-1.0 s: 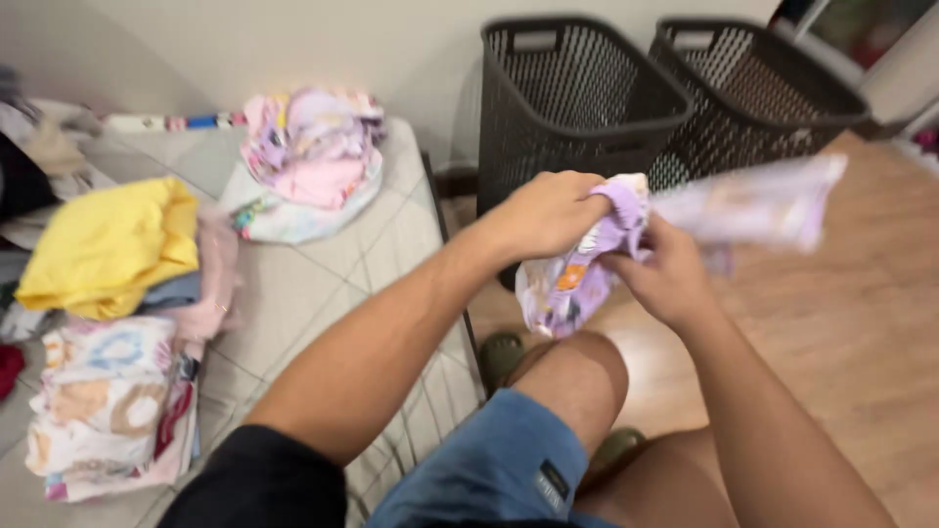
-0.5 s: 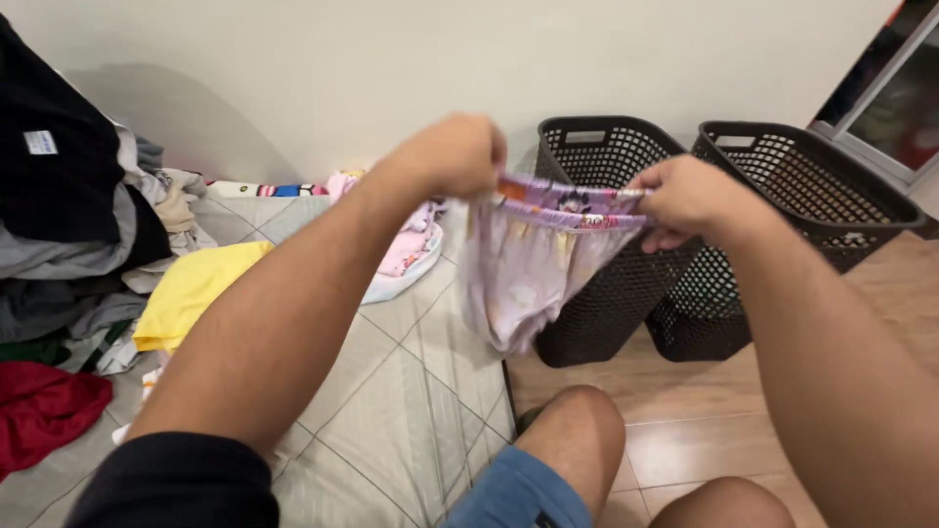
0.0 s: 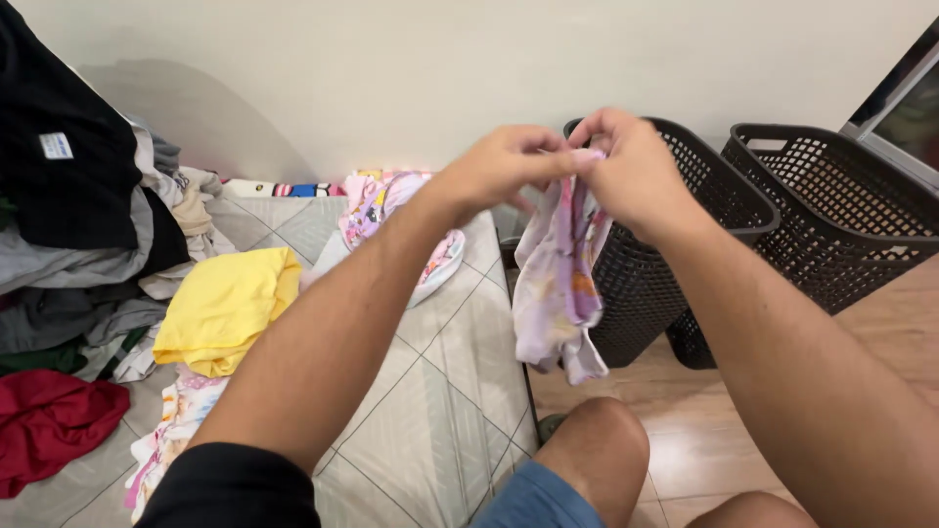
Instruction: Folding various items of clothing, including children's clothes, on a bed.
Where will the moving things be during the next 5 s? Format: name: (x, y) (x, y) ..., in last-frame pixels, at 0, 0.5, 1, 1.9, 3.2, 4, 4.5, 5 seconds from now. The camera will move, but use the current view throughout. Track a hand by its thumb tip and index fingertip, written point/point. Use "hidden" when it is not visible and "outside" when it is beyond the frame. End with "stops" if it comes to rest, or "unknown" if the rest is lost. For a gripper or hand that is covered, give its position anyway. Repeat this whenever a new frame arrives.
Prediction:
lilac cartoon-print children's pants: (562, 271) (552, 270) (589, 197) (442, 175) (433, 363) (448, 380) (428, 394) (416, 364)
left hand: (582, 170)/(571, 171) (556, 175)/(550, 181) (512, 73)/(519, 90) (301, 193)/(271, 189) (380, 304)/(372, 301) (425, 324)/(438, 322) (443, 476)/(449, 412) (408, 328)/(395, 308)
right hand: (582, 172)/(564, 154) (611, 183)/(596, 163) (693, 115)/(682, 124) (547, 202)/(590, 205) (474, 313)/(491, 291) (546, 316)/(485, 338) (473, 415)/(480, 409) (513, 356)/(506, 361)

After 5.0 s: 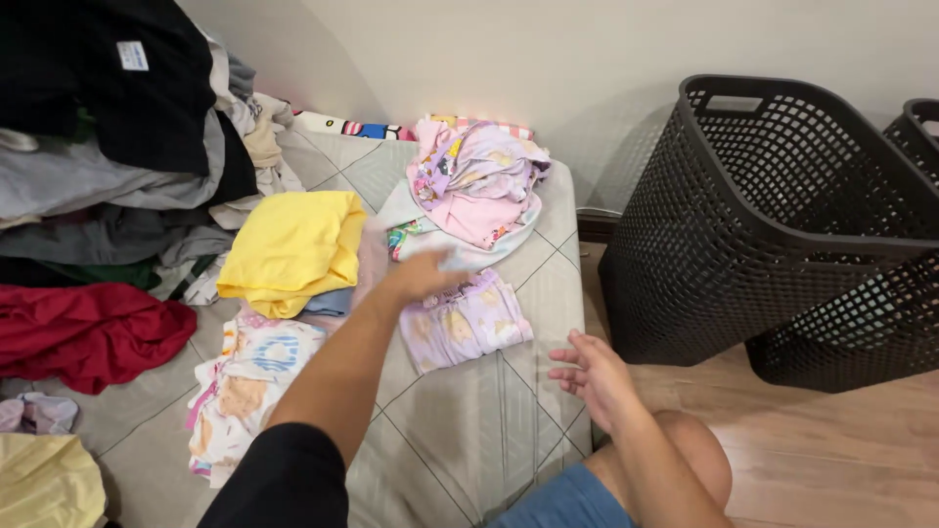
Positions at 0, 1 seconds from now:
lilac cartoon-print children's pants: (465, 323) (236, 383)
left hand: (465, 285)/(451, 261) (320, 371)/(272, 328)
right hand: (577, 335)/(566, 337) (540, 375)/(537, 365)

